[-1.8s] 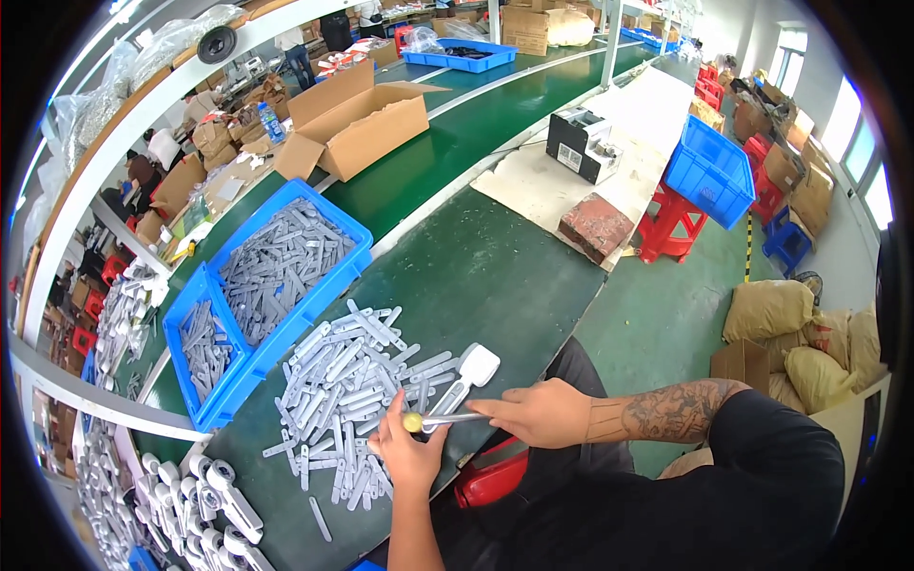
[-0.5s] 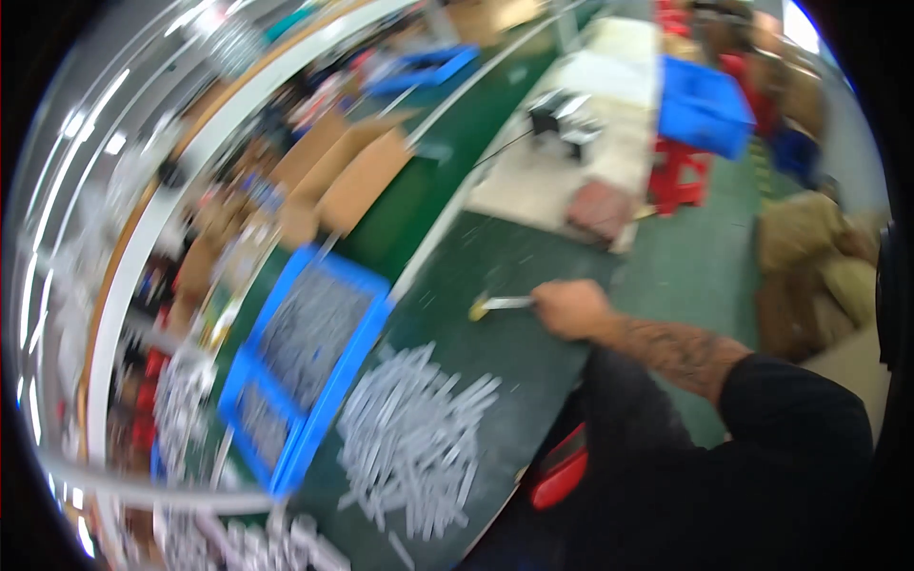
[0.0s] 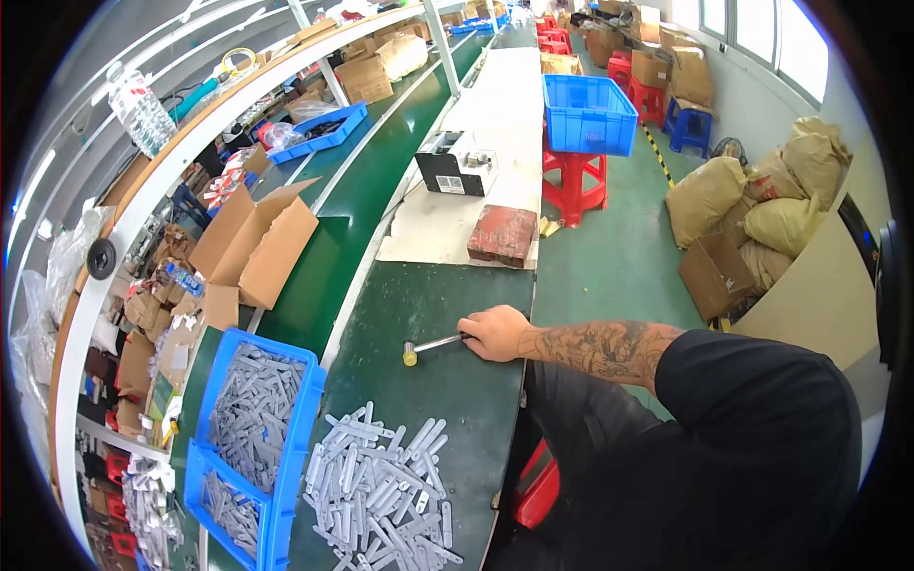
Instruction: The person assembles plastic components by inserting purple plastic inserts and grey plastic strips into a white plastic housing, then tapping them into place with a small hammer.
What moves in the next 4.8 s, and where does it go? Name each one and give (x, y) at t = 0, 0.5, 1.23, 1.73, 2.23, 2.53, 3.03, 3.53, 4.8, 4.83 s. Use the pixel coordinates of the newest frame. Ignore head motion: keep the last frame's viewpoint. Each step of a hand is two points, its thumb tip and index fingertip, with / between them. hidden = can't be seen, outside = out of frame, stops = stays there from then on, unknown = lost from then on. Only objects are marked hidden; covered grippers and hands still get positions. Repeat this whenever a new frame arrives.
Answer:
small hammer with yellow tip: (457, 338) (473, 290) (462, 282) (461, 291) (460, 288) (467, 283) (465, 291) (467, 299) (457, 341) (457, 341)
left hand: (329, 541)/(320, 534) outside outside outside outside outside outside outside outside outside
right hand: (470, 342)/(468, 333) (488, 298)/(485, 289) (477, 286)/(472, 277) (478, 290)/(474, 280) (477, 291)/(473, 281) (479, 291)/(475, 281) (474, 299)/(471, 290) (477, 304)/(476, 294) (447, 546)/(405, 560) (451, 535)/(409, 548)

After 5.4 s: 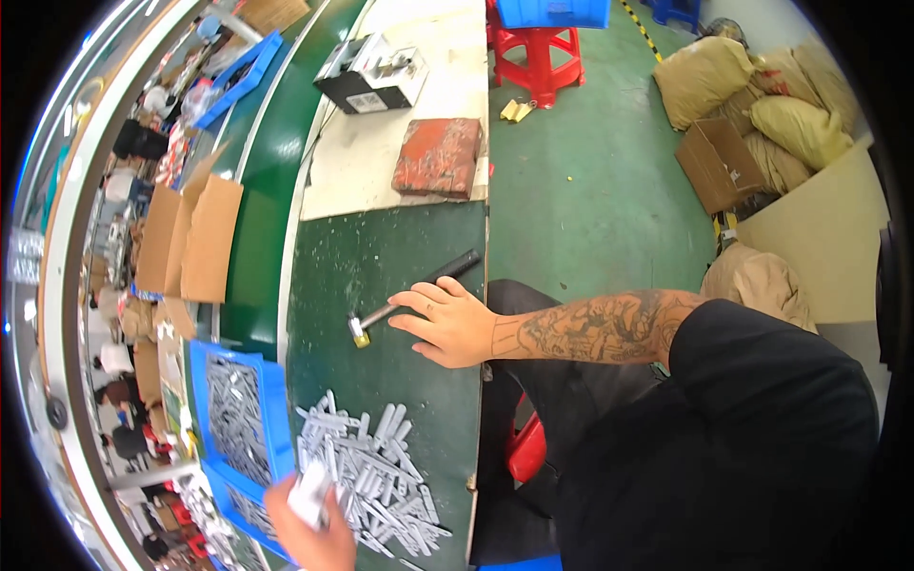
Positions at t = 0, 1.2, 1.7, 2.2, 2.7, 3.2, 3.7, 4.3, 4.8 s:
small hammer with yellow tip: (403, 300) (426, 176) (430, 148) (430, 143) (429, 155) (429, 165) (400, 236) stops
bunch of white plastic housings: (310, 494) (359, 340) (359, 340) (359, 340) (359, 340) (359, 340) (348, 348) (328, 306) (328, 303)
bunch of white plastic housings: hidden hidden hidden (522, 562) (534, 557) (526, 565) outside outside (347, 388)
left hand: (328, 499)/(293, 484) outside (553, 566)/(548, 570) (552, 544)/(513, 553) (554, 541)/(526, 564) (552, 555)/(539, 569) outside outside (366, 417)/(386, 385)
right hand: (424, 350)/(395, 321) (450, 179)/(450, 160) (445, 149)/(449, 131) (445, 146)/(450, 126) (446, 154)/(448, 136) (450, 172)/(455, 157) (398, 372)/(358, 353) (350, 354)/(336, 339) (405, 299)/(382, 265)

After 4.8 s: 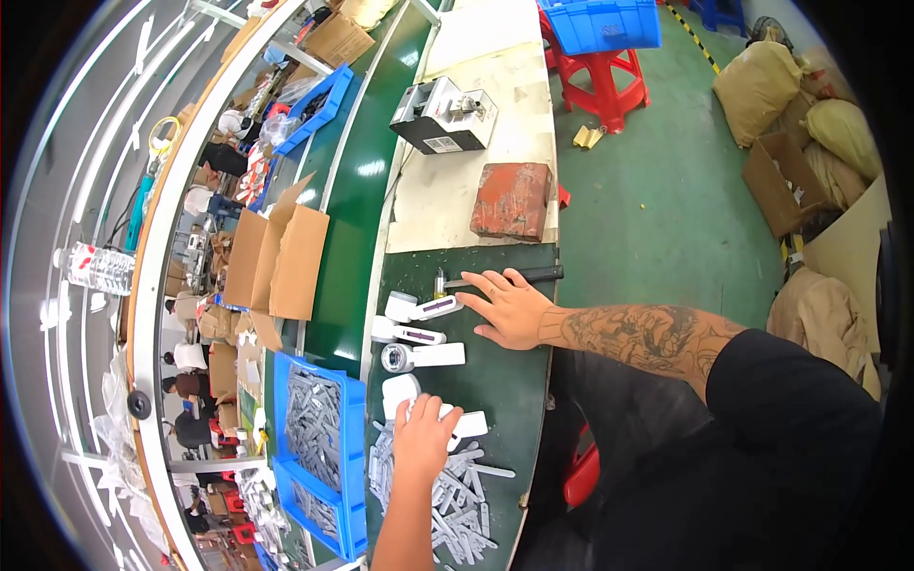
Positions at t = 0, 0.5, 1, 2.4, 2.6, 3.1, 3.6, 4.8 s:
bunch of white plastic housings: hidden hidden hidden outside outside outside outside (388, 496)
left hand: (439, 433)/(461, 406) outside/(379, 569) outside outside outside outside outside (420, 508)/(419, 495)
right hand: (484, 330)/(464, 299) (494, 322)/(471, 290) (507, 252)/(490, 232) (510, 243)/(497, 223) (511, 246)/(499, 226) (510, 244)/(498, 223) (508, 249)/(495, 229) (489, 327)/(481, 295)

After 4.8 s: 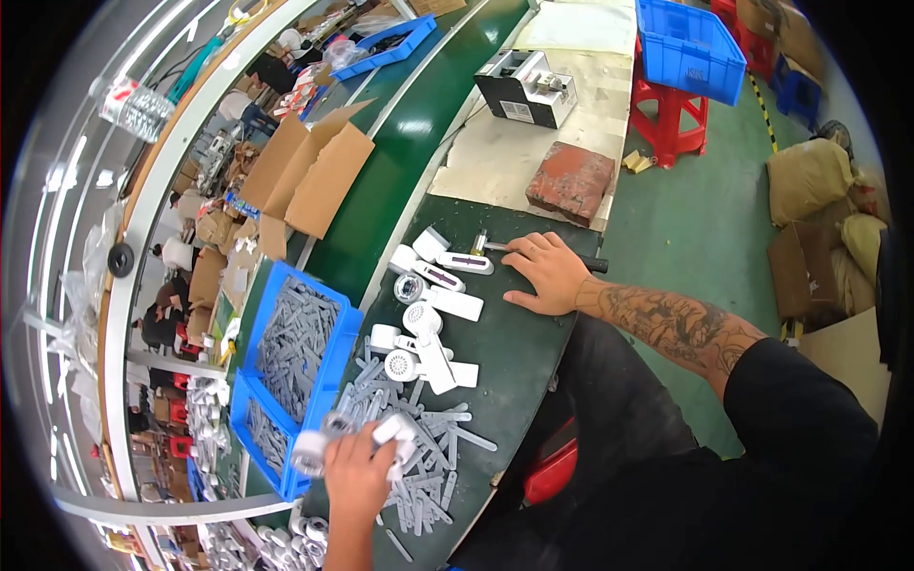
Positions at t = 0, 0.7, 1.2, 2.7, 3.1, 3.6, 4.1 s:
bunch of white plastic housings: (354, 441) (383, 398) stops
left hand: (385, 464)/(388, 449) (377, 453)/(386, 410) outside outside outside outside outside
right hand: (510, 296)/(511, 262) (522, 293)/(517, 262) (534, 253)/(524, 234) (596, 232)/(572, 209) (600, 226)/(582, 206) (595, 214)/(579, 193) (562, 235)/(553, 212)

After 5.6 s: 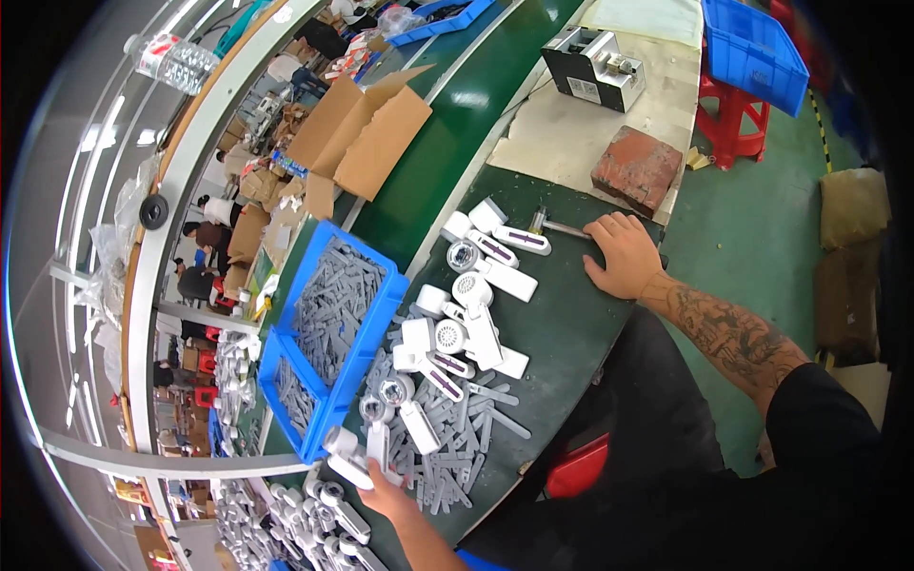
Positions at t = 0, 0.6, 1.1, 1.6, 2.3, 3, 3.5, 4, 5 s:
small hammer with yellow tip: (588, 236) (588, 236) (588, 236) (597, 216) (526, 394) (521, 393) (512, 387) (556, 414) (537, 440)
bunch of white plastic housings: (360, 450) (373, 430) (368, 440) stops
white plastic housing: (414, 417) (414, 417) (408, 407) (494, 466) (514, 437) (503, 446) (510, 423) stops
grey plastic strip: hidden hidden hidden hidden hidden (430, 415) (491, 451) (498, 448) (501, 444)
left hand: (370, 457)/(367, 457) (394, 467)/(376, 464) (428, 421)/(415, 431) (513, 487)/(489, 471) (524, 451)/(509, 438) (444, 409)/(437, 408) (500, 443)/(496, 436) (504, 442)/(497, 441) (505, 457)/(485, 452)
right hand: (593, 259)/(594, 235) (598, 254)/(597, 230) (592, 255)/(592, 233) (600, 232)/(597, 220) (513, 434)/(524, 402) (511, 427)/(525, 394) (509, 420)/(517, 387) (566, 427)/(551, 403) (576, 444)/(524, 435)

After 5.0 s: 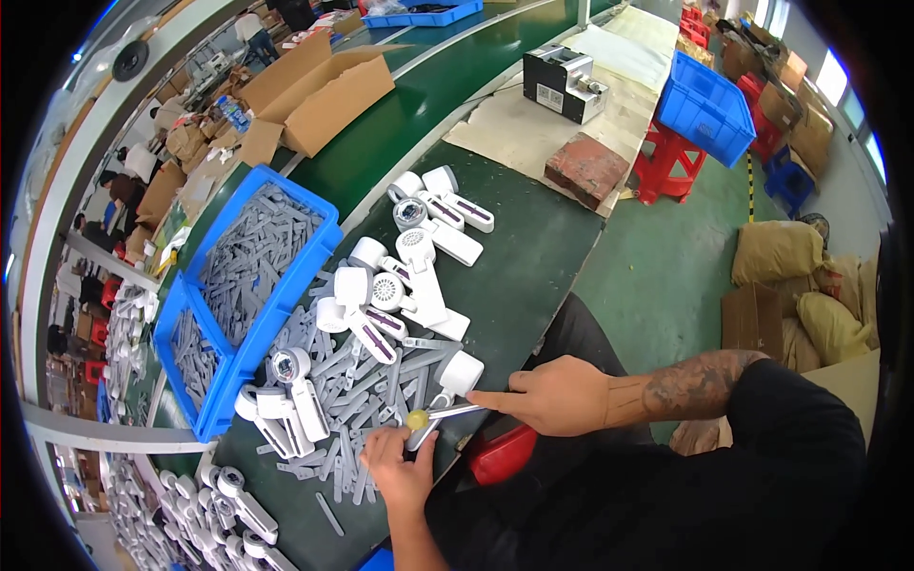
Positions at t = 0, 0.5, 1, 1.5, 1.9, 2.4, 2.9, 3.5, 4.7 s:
small hammer with yellow tip: (483, 407) (458, 429) (479, 370) (548, 315) (542, 350) (546, 362) (431, 380) (474, 357) (455, 355)
white plastic housing: (447, 393) (445, 395) (417, 419) (233, 545) (211, 519) hidden hidden hidden hidden
white plastic housing: (280, 417) (280, 417) (280, 417) (280, 417) (280, 417) (271, 421) (414, 454) (461, 420) (453, 411)
grey plastic strip: (428, 423) (431, 412) (411, 433) hidden hidden hidden hidden hidden hidden
left hand: (433, 438)/(411, 432) (429, 435)/(392, 423) (410, 453)/(394, 454) (234, 552)/(242, 557) (250, 502)/(241, 503) (275, 430)/(274, 436) (367, 465)/(398, 468) (455, 448)/(442, 429) (396, 441)/(392, 426)
right hand: (522, 413)/(469, 401) (494, 427)/(443, 421) (504, 384)/(470, 359) (561, 327)/(540, 302) (550, 372)/(535, 343) (552, 381)/(539, 356) (443, 436)/(420, 388) (479, 408)/(473, 378) (455, 404)/(459, 367)

